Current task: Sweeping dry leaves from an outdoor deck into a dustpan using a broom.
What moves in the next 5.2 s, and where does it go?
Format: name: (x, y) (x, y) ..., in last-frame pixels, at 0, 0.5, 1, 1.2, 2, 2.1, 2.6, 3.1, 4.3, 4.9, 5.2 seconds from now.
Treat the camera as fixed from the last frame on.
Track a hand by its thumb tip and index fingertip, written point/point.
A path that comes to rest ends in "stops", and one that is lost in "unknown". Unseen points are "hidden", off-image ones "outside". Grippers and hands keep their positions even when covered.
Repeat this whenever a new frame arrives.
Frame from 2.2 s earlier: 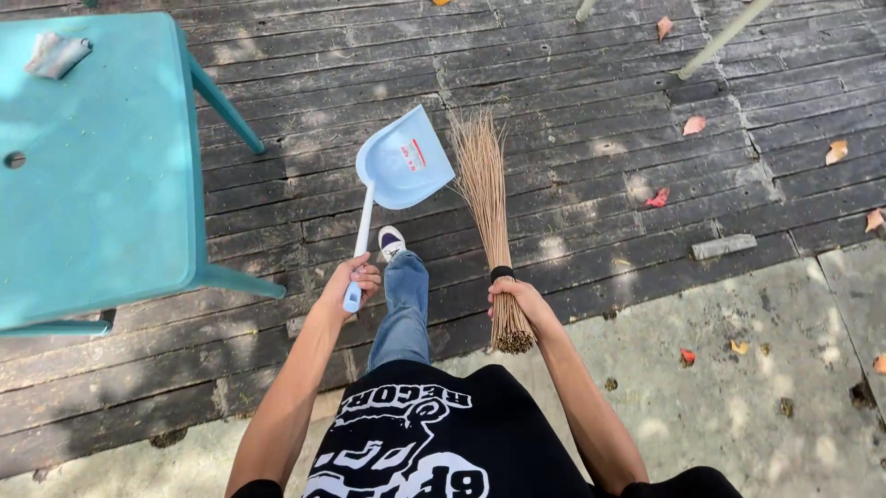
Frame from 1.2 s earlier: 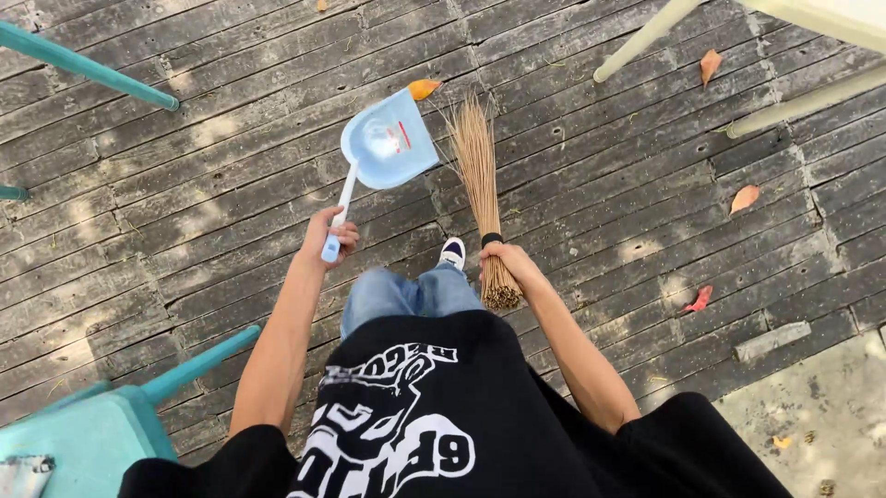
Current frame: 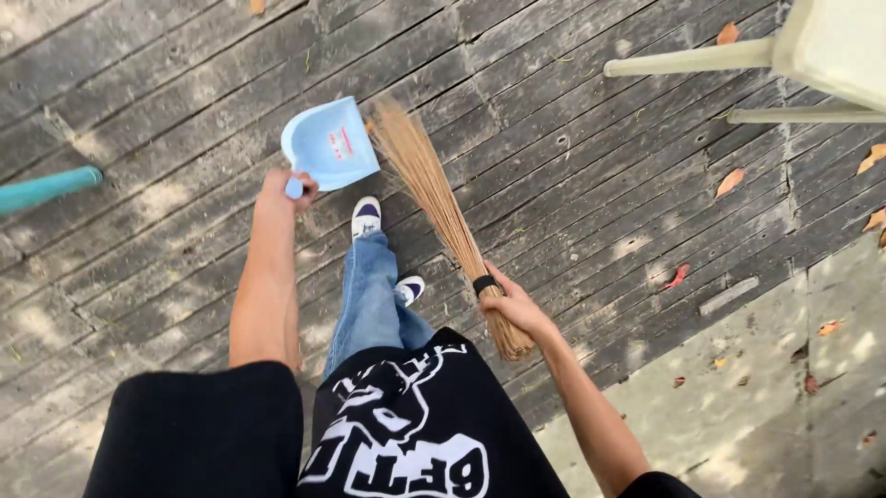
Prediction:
light blue dustpan: (330, 147) (302, 191) (262, 171) (254, 172) (496, 118) (560, 118) (729, 162) (731, 113) (762, 169) (766, 171) (750, 227)
straw hand broom: (448, 228) (434, 225) (370, 242) (362, 249) (608, 230) (647, 237) (778, 280) (826, 163) (818, 257) (808, 294) (755, 343)
yellow-orange leaf: (404, 103) (404, 103) (306, 147) (270, 173) (418, 95) (464, 89) (595, 127) (587, 105) (616, 157) (622, 125) hidden
tan-brown leaf: (728, 33) (728, 33) (728, 33) (728, 33) (728, 33) (728, 33) (728, 33) hidden (665, 152) (673, 141) (664, 191)
salmon oval leaf: (730, 181) (730, 181) (730, 181) (730, 181) (730, 181) (730, 181) (730, 181) (730, 181) (730, 181) (677, 160) (670, 204)
left hand: (298, 174)/(298, 174) (246, 221)/(248, 220) (233, 202)/(234, 200) (216, 218)/(223, 212) (429, 148)/(422, 159) (484, 141)/(474, 154) (667, 169)/(662, 170) (693, 124)/(698, 126) (732, 152)/(736, 157) (747, 155)/(750, 158) (743, 194)/(743, 197)
right hand: (481, 308)/(483, 260) (442, 281)/(450, 249) (410, 296)/(406, 256) (414, 316)/(402, 265) (581, 286)/(570, 291) (613, 291)/(602, 292) (735, 339)/(720, 327) (797, 194)/(811, 177) (788, 300)/(801, 289) (794, 350)/(802, 332) (734, 364)/(738, 367)

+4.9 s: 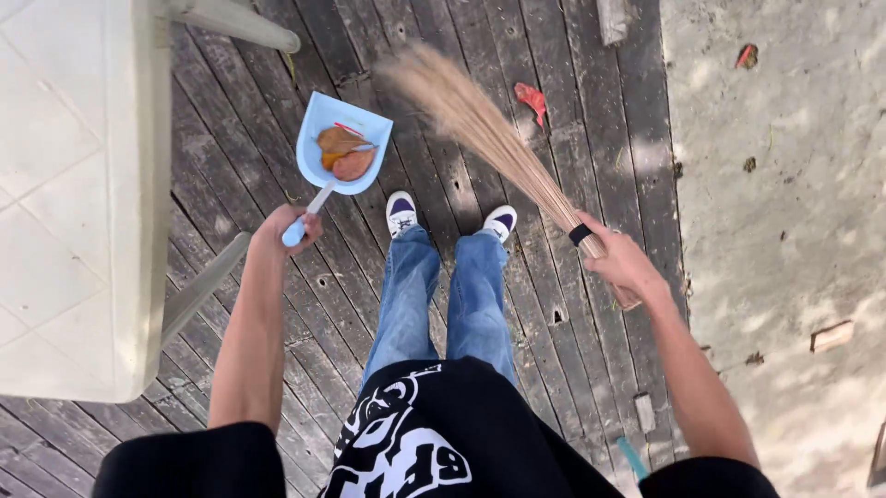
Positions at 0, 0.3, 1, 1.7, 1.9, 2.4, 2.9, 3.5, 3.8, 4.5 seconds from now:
light blue dustpan: (341, 147) (428, 151) (526, 151) (773, 70) (786, 41) outside outside outside outside outside
straw hand broom: (522, 169) (611, 195) (653, 262) (840, 227) (874, 169) outside outside outside outside outside
tan-brown leaf: (336, 140) (404, 141) (465, 122) (655, 51) (664, 41) (674, 31) outside outside outside outside
salmon oval leaf: (353, 165) (411, 166) (477, 151) (651, 77) (662, 65) (684, 54) (696, 29) outside outside outside
curled red leaf: (530, 101) (530, 101) (454, 146) (641, 59) (657, 45) (675, 33) (679, 9) outside outside outside
small red-orange leaf: (746, 55) (746, 55) (746, 55) (746, 55) (746, 55) (731, 19) outside hidden hidden hidden
left hand: (310, 210)/(312, 215) (364, 205)/(367, 213) (447, 188)/(445, 196) (691, 83)/(690, 91) (731, 55)/(731, 60) (798, 9)/(798, 7) outside outside outside outside
right hand: (589, 266)/(580, 210) (602, 289)/(629, 250) (652, 360)/(671, 325) (799, 279)/(822, 265) (837, 219)/(854, 204) outside outside outside outside outside

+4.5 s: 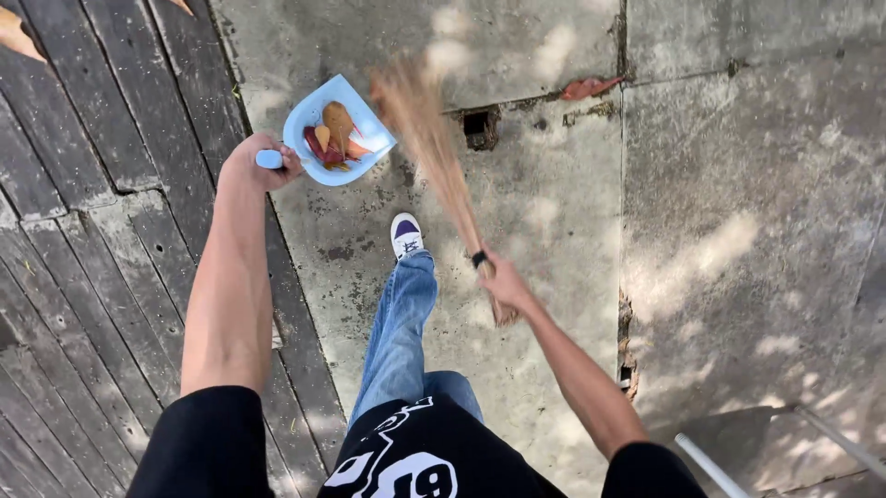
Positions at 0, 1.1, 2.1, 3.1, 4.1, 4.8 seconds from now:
light blue dustpan: (336, 133) (534, 68) (535, 66) outside outside (220, 51)
straw hand broom: (448, 191) (645, 185) (669, 167) outside outside outside
crinkled orange-brown leaf: (388, 97) (544, 70) (549, 67) outside outside (240, 47)
long reddish-brown leaf: (588, 87) (652, 68) (512, 47) outside outside (218, 64)
left hand: (280, 150)/(277, 148) (500, 108)/(501, 107) (500, 107)/(503, 111) (251, 91)/(257, 92) (267, 43)/(271, 36) (276, 101)/(278, 93)
right hand: (476, 285)/(479, 240) (641, 266)/(659, 236) (720, 269)/(711, 221) outside outside outside

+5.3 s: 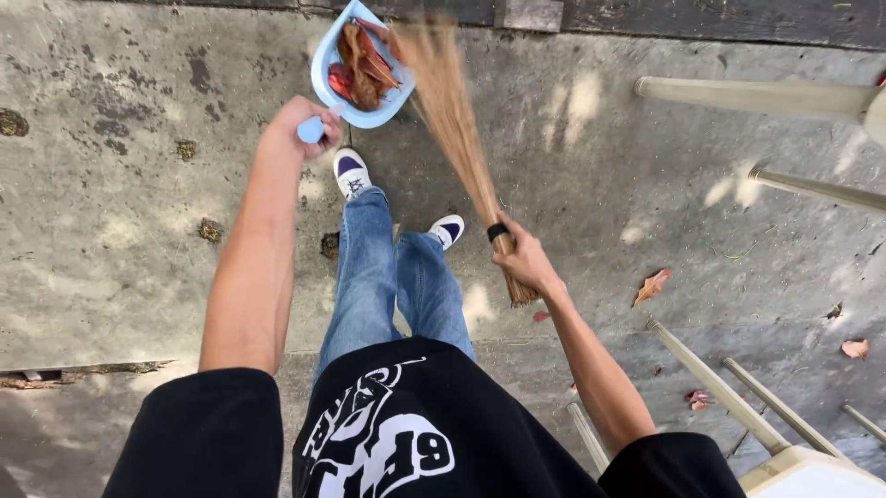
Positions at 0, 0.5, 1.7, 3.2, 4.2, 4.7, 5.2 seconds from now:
light blue dustpan: (363, 68) outside outside hidden hidden hidden hidden
straw hand broom: (467, 159) (501, 65) outside hidden hidden hidden hidden
left hand: (324, 116)/(336, 115) (290, 61)/(291, 64) outside unknown
right hand: (497, 257)/(504, 209) (527, 209)/(546, 151) outside unknown

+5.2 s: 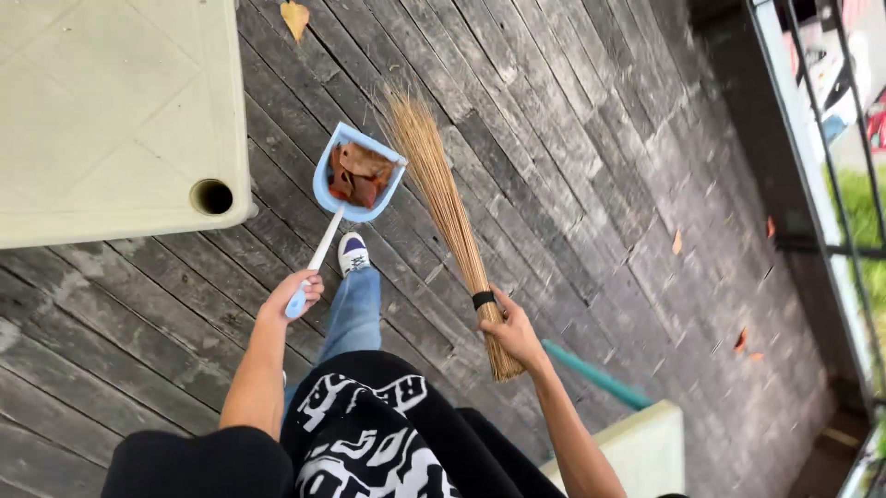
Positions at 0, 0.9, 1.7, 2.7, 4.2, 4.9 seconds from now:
light blue dustpan: (357, 174) (335, 60) (338, 41) outside outside outside
straw hand broom: (455, 232) outside outside outside outside outside
broad pale brown leaf: (364, 160) outside hidden hidden hidden hidden
yellow heart-shaped leaf: (293, 18) outside hidden hidden hidden hidden
left hand: (319, 260)/(315, 266) (352, 103)/(351, 102) (361, 83)/(359, 84) outside outside outside
right hand: (486, 321)/(494, 280) (454, 6)/outside (510, 4)/outside outside outside outside

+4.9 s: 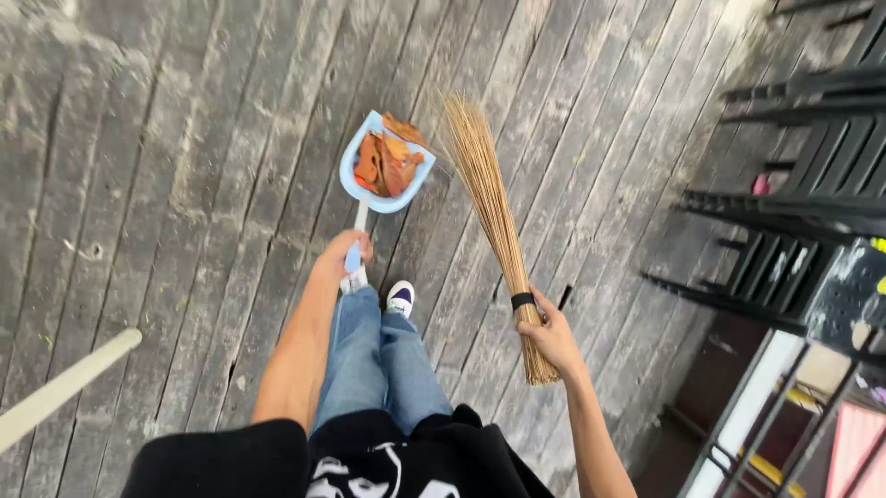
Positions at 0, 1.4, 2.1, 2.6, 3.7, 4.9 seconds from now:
light blue dustpan: (383, 165) (391, 84) (390, 73) outside outside hidden
straw hand broom: (501, 235) (507, 137) (487, 147) (537, 60) outside hidden
left hand: (365, 233)/(360, 243) (380, 131)/(380, 132) (374, 140)/(371, 142) (392, 97)/(388, 107) outside unknown
right hand: (519, 330)/(532, 288) (542, 203)/(541, 168) (528, 225)/(527, 187) (586, 170)/(585, 120) outside unknown

